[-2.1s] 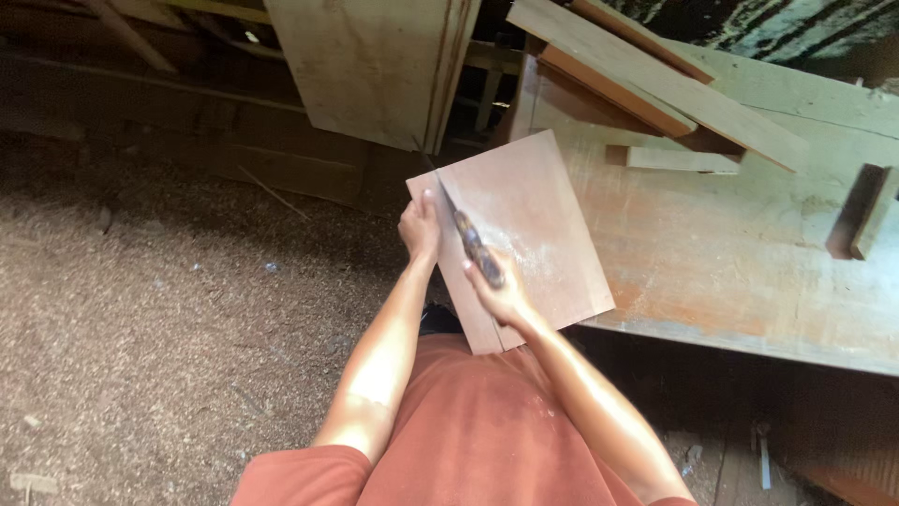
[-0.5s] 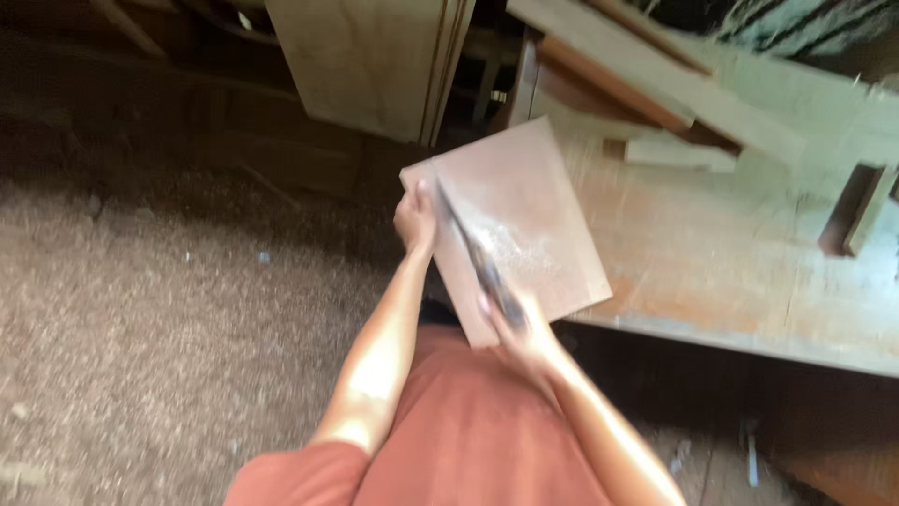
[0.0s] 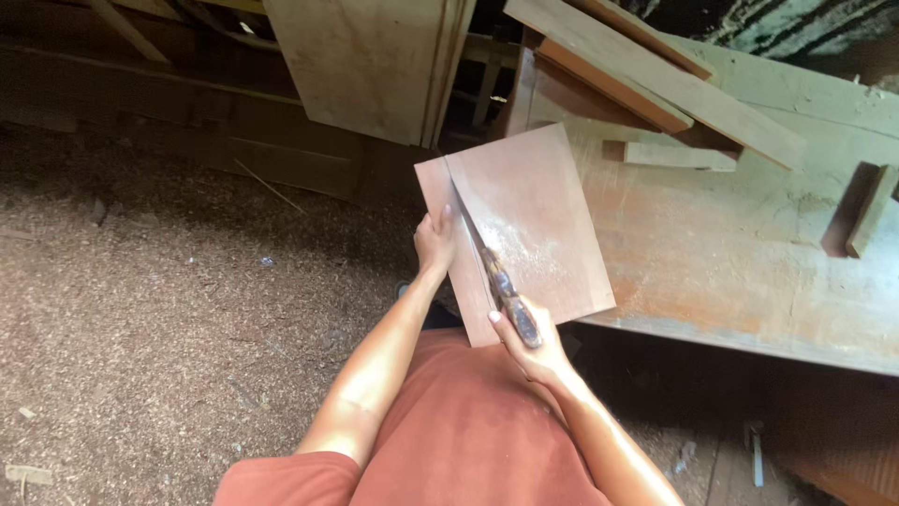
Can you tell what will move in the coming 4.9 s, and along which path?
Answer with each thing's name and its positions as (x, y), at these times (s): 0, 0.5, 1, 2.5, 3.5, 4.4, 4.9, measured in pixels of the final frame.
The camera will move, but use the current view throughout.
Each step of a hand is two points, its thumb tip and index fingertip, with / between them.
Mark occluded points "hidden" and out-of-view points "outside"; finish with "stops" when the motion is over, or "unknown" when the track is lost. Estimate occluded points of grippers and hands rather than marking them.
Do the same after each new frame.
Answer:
square plywood panel: (515, 232) (514, 230) (523, 228) (521, 228) (522, 227) (518, 214) (538, 236)
handsaw with worn wooden handle: (489, 259) (469, 214) (487, 229) (479, 210) (504, 273) (512, 288) (499, 216)
left hand: (448, 207)/(448, 221) (446, 202)/(447, 211) (455, 200)/(457, 208) (454, 201)/(453, 210) (454, 197)/(452, 220) (451, 183)/(453, 195) (476, 201)/(472, 214)
right hand: (492, 316)/(504, 324) (471, 262)/(479, 269) (486, 275)/(491, 271) (478, 246)/(487, 253) (509, 330)/(517, 335) (518, 359)/(525, 329) (489, 246)/(499, 237)

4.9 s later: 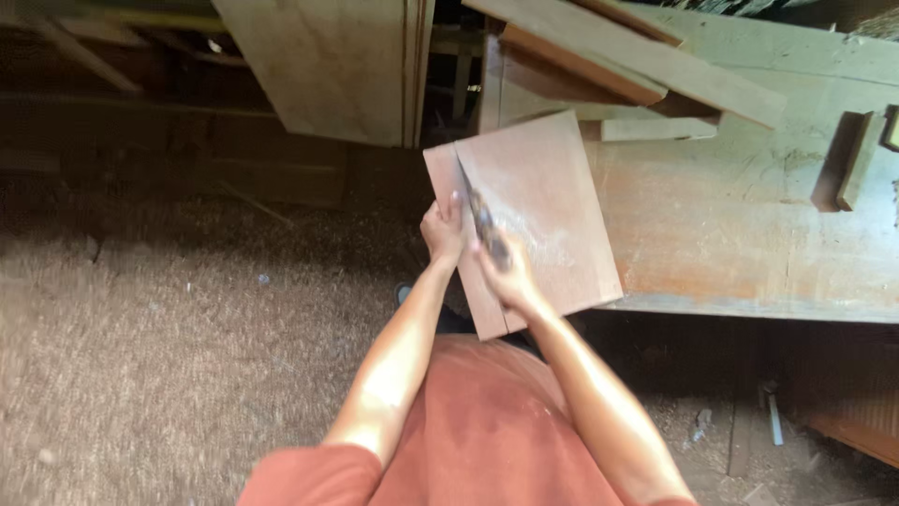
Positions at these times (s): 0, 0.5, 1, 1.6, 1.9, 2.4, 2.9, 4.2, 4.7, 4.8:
square plywood panel: (524, 224) (520, 210) (513, 205) (522, 213) (522, 205) (519, 210) (526, 216) (521, 212) (513, 203) (517, 204)
handsaw with worn wooden handle: (478, 209) (498, 235) (505, 265) (497, 245) (495, 223) (511, 271) (479, 199) (499, 239) (506, 277) (515, 272)
left hand: (457, 195)/(456, 209) (453, 183)/(452, 197) (444, 175)/(444, 183) (453, 182)/(452, 206) (454, 178)/(453, 195) (452, 177)/(451, 201) (457, 182)/(456, 196) (454, 183)/(454, 189) (442, 170)/(443, 186) (447, 171)/(447, 181)
right hand: (471, 240)/(480, 230) (502, 285)/(509, 288) (509, 326)/(512, 309) (503, 305)/(505, 282) (500, 274)/(505, 277) (515, 336)/(523, 335) (476, 230)/(485, 234) (503, 295)/(506, 286) (513, 343)/(524, 344) (520, 335)/(529, 336)

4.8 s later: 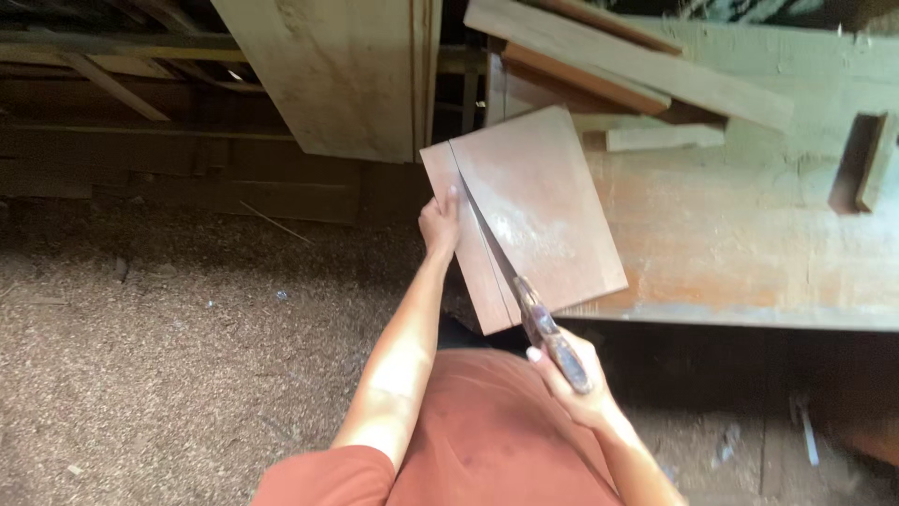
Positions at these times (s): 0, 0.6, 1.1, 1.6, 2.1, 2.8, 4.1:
square plywood panel: (524, 218) (528, 230) (534, 225) (524, 215) (523, 218) (522, 218) (522, 238)
handsaw with worn wooden handle: (521, 285) (503, 267) (485, 203) (513, 267) (487, 232) (491, 220) (465, 245)
left hand: (454, 188)/(454, 198) (457, 199)/(458, 211) (463, 200)/(465, 210) (452, 184)/(453, 202) (451, 188)/(454, 206) (453, 193)/(455, 211) (442, 214)/(453, 231)
right hand: (528, 348)/(538, 349) (511, 324)/(513, 313) (486, 240)/(494, 251) (521, 324)/(533, 335) (490, 282)/(501, 286) (491, 266)/(504, 272) (450, 309)/(462, 293)

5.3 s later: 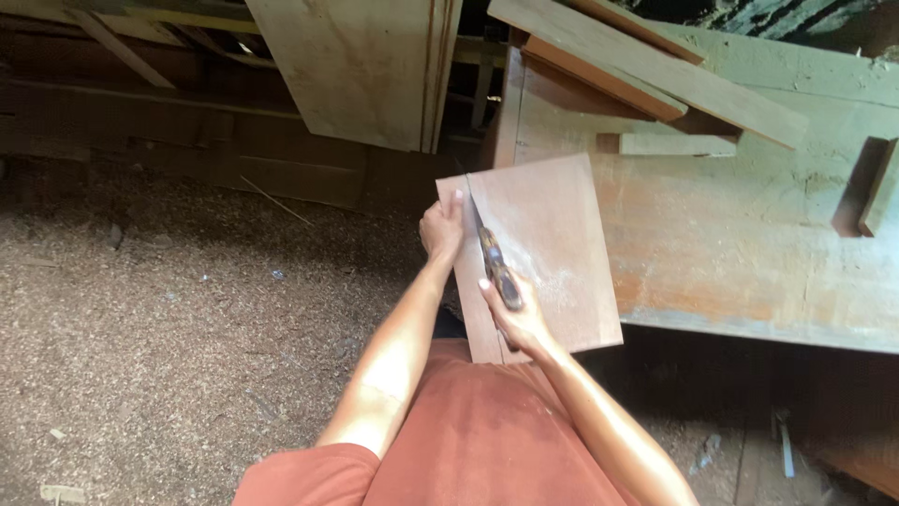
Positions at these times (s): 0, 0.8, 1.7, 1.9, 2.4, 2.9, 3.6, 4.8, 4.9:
handsaw with worn wooden handle: (486, 239) (479, 230) (491, 273) (494, 248) (509, 264) (490, 230) (489, 231) (511, 283) (513, 268)
right hand: (479, 282)/(486, 291) (472, 262)/(480, 269) (499, 327)/(503, 328) (491, 288)/(495, 288) (510, 322)/(517, 332) (485, 267)/(491, 273) (483, 261)/(491, 269) (516, 336)/(520, 336) (509, 312)/(509, 308)

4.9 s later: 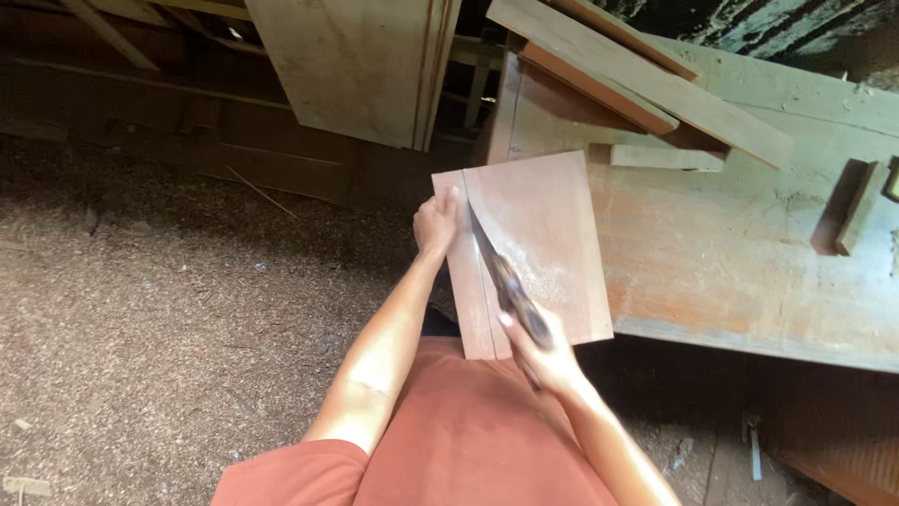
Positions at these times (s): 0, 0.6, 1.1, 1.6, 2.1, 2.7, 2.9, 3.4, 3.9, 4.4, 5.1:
square plywood panel: (523, 254) (530, 259) (518, 245) (503, 228) (502, 234) (500, 235) (502, 234) (501, 233) (504, 249) (507, 240) (496, 218)
handsaw with worn wooden handle: (503, 273) (501, 261) (493, 260) (493, 283) (463, 258) (464, 250) (462, 249) (485, 277) (479, 276) (461, 231) (476, 264)
left hand: (453, 188)/(449, 211) (465, 186)/(456, 207) (446, 179)/(446, 203) (422, 171)/(424, 186) (415, 181)/(422, 204) (420, 187)/(419, 194) (419, 185)/(418, 195) (418, 186)/(423, 206) (424, 190)/(422, 203) (427, 188)/(422, 211) (411, 176)/(415, 189)
right hand: (497, 317)/(497, 312) (494, 306)/(503, 317) (490, 314)/(500, 326) (500, 346)/(514, 354) (468, 309)/(474, 298) (469, 297)/(481, 304) (466, 297)/(479, 302) (501, 337)/(506, 313) (489, 333)/(499, 339) (468, 280)/(473, 280) (489, 330)/(500, 330)

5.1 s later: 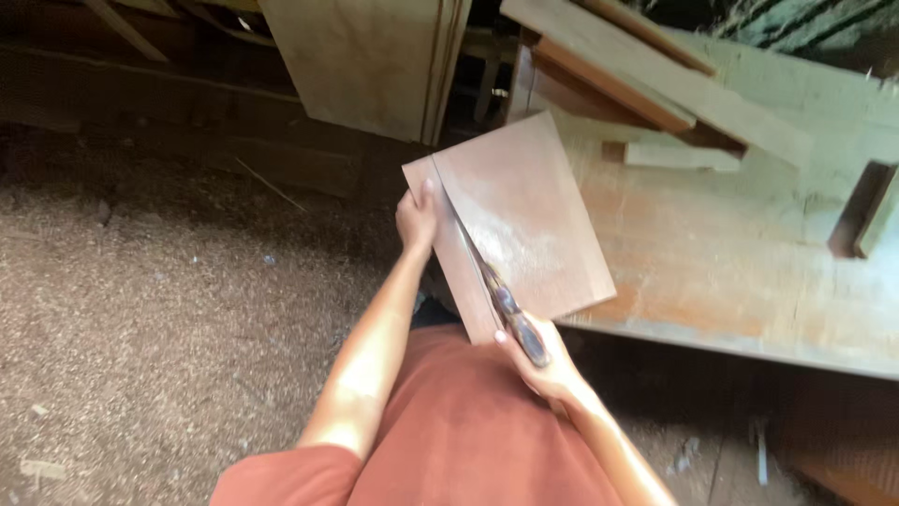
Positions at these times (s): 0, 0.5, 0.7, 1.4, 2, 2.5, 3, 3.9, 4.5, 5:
square plywood panel: (510, 228) (515, 235) (516, 236) (526, 244) (524, 237) (526, 239) (522, 226) (516, 218) (512, 214) (515, 231)
handsaw with worn wooden handle: (490, 275) (494, 278) (477, 249) (493, 244) (490, 226) (484, 228) (496, 255) (503, 269) (496, 266) (483, 250)
left hand: (427, 184)/(430, 196) (441, 206)/(445, 226) (442, 210)/(444, 219) (458, 205)/(456, 222) (458, 203)/(459, 218) (457, 201)/(457, 217) (453, 194)/(452, 209) (445, 186)/(446, 210) (440, 188)/(443, 208) (441, 190)/(448, 215)
right hand: (502, 341)/(513, 342) (498, 338)/(513, 347) (475, 289)/(484, 293) (491, 289)/(504, 301) (485, 265)/(498, 277) (478, 261)/(486, 273) (498, 312)/(511, 321) (509, 336)/(526, 343) (502, 330)/(518, 340) (482, 301)/(496, 311)

